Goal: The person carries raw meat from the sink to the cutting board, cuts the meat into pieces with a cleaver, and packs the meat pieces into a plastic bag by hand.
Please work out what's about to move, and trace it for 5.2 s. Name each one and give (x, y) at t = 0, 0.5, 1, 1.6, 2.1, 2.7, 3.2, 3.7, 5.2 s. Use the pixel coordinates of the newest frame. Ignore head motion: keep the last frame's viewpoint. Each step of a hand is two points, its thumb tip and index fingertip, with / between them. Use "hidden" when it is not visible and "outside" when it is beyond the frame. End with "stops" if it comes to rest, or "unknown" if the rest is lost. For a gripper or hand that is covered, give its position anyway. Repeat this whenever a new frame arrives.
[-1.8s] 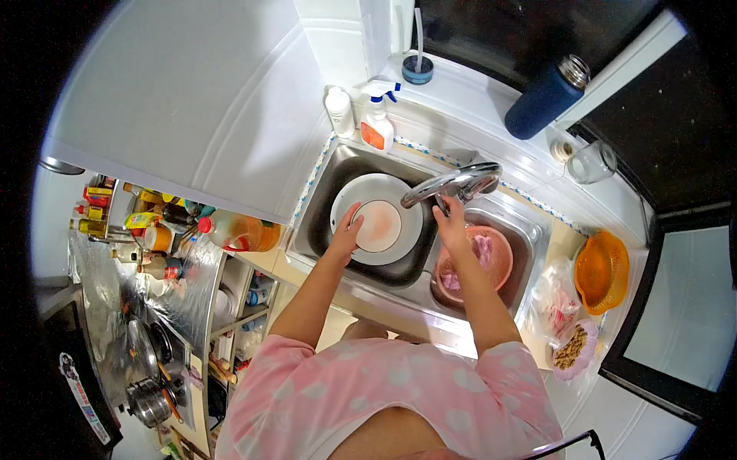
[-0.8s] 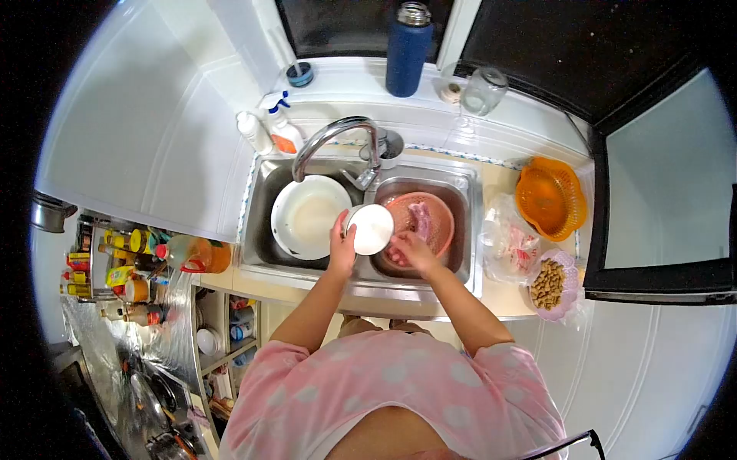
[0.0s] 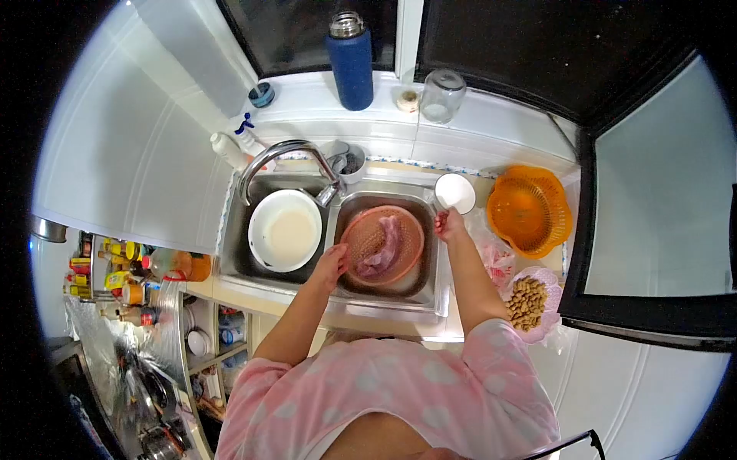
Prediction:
pink plastic colander: (381, 245) (382, 245) (385, 247) (356, 230) (308, 240) (306, 249) (314, 256) (328, 286) (187, 399)
slab of raw meat: (386, 250) (386, 250) (386, 250) (339, 253) (279, 266) (280, 269) (289, 277) (308, 301) (184, 407)
left hand: (345, 245)/(347, 245) (344, 250)/(346, 248) (323, 267)/(325, 264) (276, 263)/(282, 250) (253, 277)/(257, 268) (252, 279)/(254, 268) (255, 281)/(259, 270) (266, 284)/(271, 278) (190, 422)/(190, 404)
right hand: (448, 205)/(438, 212) (402, 245)/(399, 247) (400, 264)/(398, 265) (353, 280)/(349, 273) (300, 298)/(298, 288) (301, 304)/(301, 292) (310, 310)/(310, 296) (331, 319)/(326, 313) (221, 407)/(220, 403)

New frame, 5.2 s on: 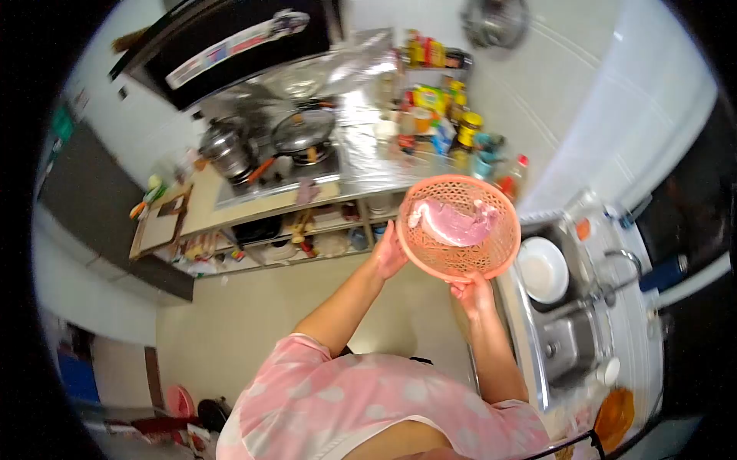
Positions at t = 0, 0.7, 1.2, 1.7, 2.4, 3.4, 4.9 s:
pink plastic colander: (458, 228) (200, 217) (198, 209) (210, 203) (199, 200) stops
slab of raw meat: (455, 225) (200, 222) (199, 213) (211, 206) (201, 199) stops
left hand: (392, 221)/(414, 221) (177, 263)/(184, 258) (163, 250)/(167, 247) (154, 225)/(157, 223) (148, 218)/(150, 218) (154, 228)/(154, 228) (131, 206)/(136, 203)
right hand: (468, 273)/(464, 269) (205, 225)/(205, 227) (197, 208)/(199, 212) (208, 202)/(207, 205) (175, 209)/(177, 201) (146, 242)/(146, 233) (138, 205)/(140, 205)

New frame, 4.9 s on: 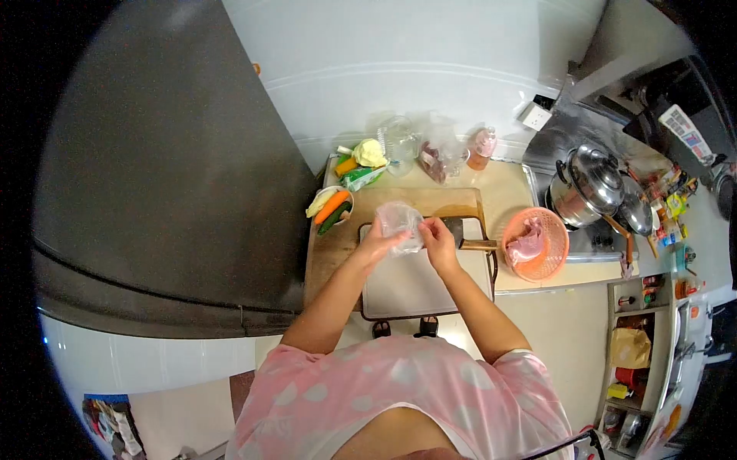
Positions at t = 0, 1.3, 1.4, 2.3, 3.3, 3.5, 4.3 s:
clear empty plastic bag: (401, 227) (438, 217) (434, 227) (428, 216) (423, 204) (425, 204) (418, 200)
left hand: (404, 229)/(389, 212) (433, 218)/(430, 216) (423, 209)/(423, 209) (381, 183)/(395, 203) (413, 211)/(414, 203) (401, 213)/(393, 202) (391, 201)/(393, 194)
right hand: (420, 227)/(419, 227) (438, 232)/(446, 219) (449, 226)/(448, 221) (482, 201)/(478, 206) (446, 202)/(444, 188) (453, 202)/(459, 191) (455, 206)/(454, 196)

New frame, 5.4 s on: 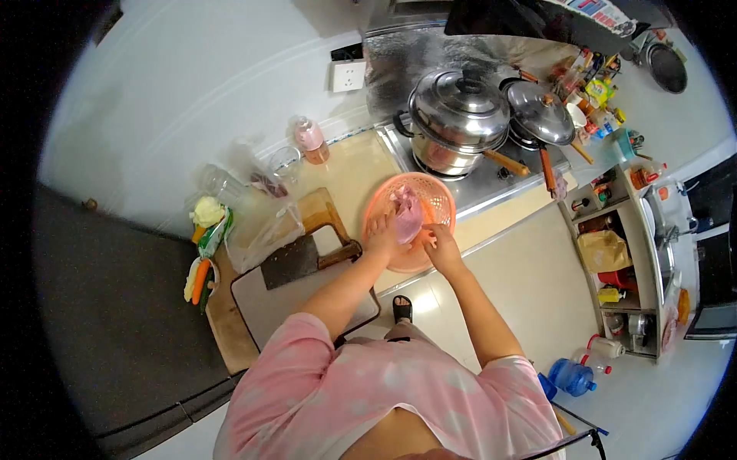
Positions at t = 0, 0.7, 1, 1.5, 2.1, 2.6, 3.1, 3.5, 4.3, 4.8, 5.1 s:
slab of raw meat: (407, 217) (399, 218) (399, 214) (351, 230) (245, 296) (291, 295) (283, 299) (286, 297) (284, 296) (302, 294) (281, 298)
cleaver with wooden handle: (296, 261) (296, 261) (296, 261) (297, 265) (299, 270) (354, 290) (345, 280) (353, 275) (329, 279) (342, 289) (309, 292)
left hand: (403, 246)/(393, 210) (412, 204)/(407, 200) (410, 200)/(410, 202) (349, 217)/(361, 218) (236, 297)/(249, 276) (284, 314)/(291, 286) (303, 306)/(301, 289) (303, 303)/(302, 289) (300, 292)/(298, 284) (301, 261)/(302, 257) (295, 295)/(296, 286)
right hand: (426, 241)/(426, 226) (459, 231)/(456, 222) (450, 235)/(448, 227) (413, 250)/(411, 245) (329, 285)/(317, 269) (374, 329)/(376, 318) (360, 309)/(368, 302) (360, 301)/(365, 288) (351, 305)/(353, 294) (359, 316)/(362, 307) (334, 318)/(333, 307)

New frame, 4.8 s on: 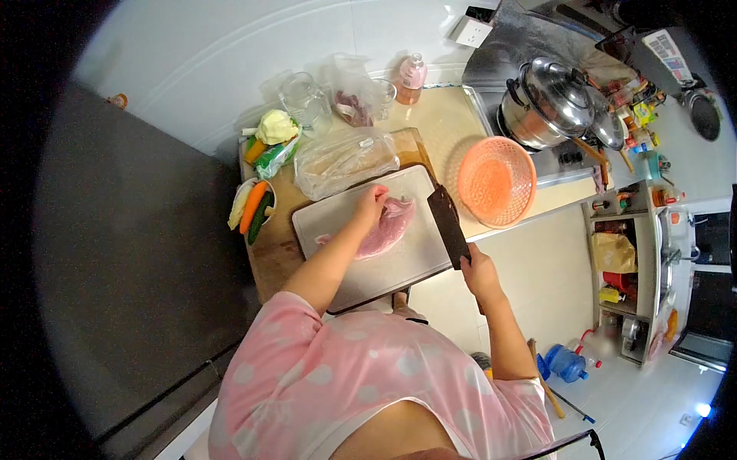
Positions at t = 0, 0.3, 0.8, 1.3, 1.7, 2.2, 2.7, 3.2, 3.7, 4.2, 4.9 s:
slab of raw meat: (377, 232) (367, 233) (364, 232) (366, 231) (367, 232) (367, 230) (365, 230) stops
cleaver with wooden handle: (450, 229) (420, 227) (402, 229) (427, 213) (410, 231) (406, 223) (396, 212) (378, 194) (400, 218) (394, 199) (399, 221)
left hand: (386, 196)/(386, 192) (390, 230)/(392, 221) (390, 240)/(389, 224) (387, 241)/(389, 226) (394, 240)/(397, 223) (392, 240)/(393, 224) (391, 237)/(391, 224) (391, 238)/(389, 225) (391, 244)/(394, 231) (389, 241)/(394, 227) (390, 241)/(392, 225)
right hand: (463, 258)/(466, 249) (445, 257)/(445, 246) (436, 258)/(432, 246) (450, 246)/(450, 235) (440, 260)/(438, 249) (438, 260)/(435, 248) (431, 255)/(429, 244) (413, 231)/(410, 218) (433, 255)/(431, 244) (417, 231)/(422, 222) (427, 255)/(429, 244)

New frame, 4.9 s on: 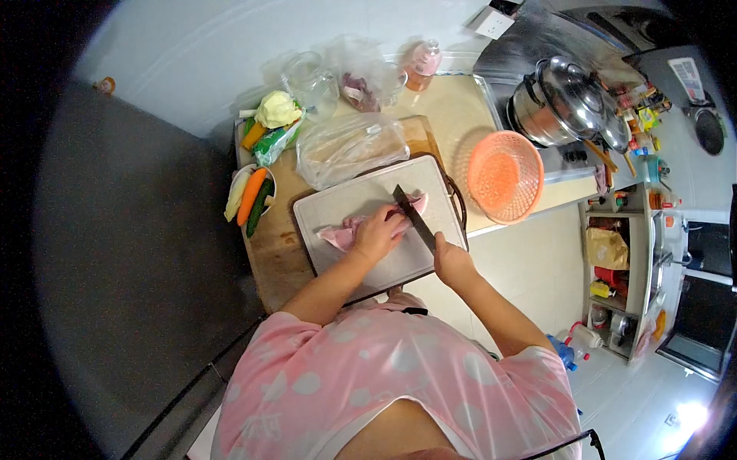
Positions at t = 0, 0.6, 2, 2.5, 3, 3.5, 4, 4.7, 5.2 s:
cleaver with wooden handle: (416, 220) (399, 198) (417, 201) (396, 204) (390, 189) (412, 224) (400, 208) (459, 200) (456, 189)
small piece of raw meat: hidden hidden hidden hidden (417, 204) (417, 204) (417, 204) (410, 185) (400, 142)
left hand: (398, 235)/(402, 219) (400, 233)/(400, 216) (395, 236)/(398, 220) (396, 241)/(400, 222) (392, 247)/(395, 229) (397, 240)/(396, 223) (397, 247)/(398, 230) (414, 193)/(414, 179) (389, 138)/(388, 132)
right hand: (438, 252)/(439, 240) (422, 229)/(425, 219) (435, 235)/(441, 223) (426, 234)/(423, 221) (409, 217)/(412, 200) (435, 255)/(437, 244) (421, 242)/(424, 232) (456, 228)/(463, 219) (453, 215)/(461, 205)

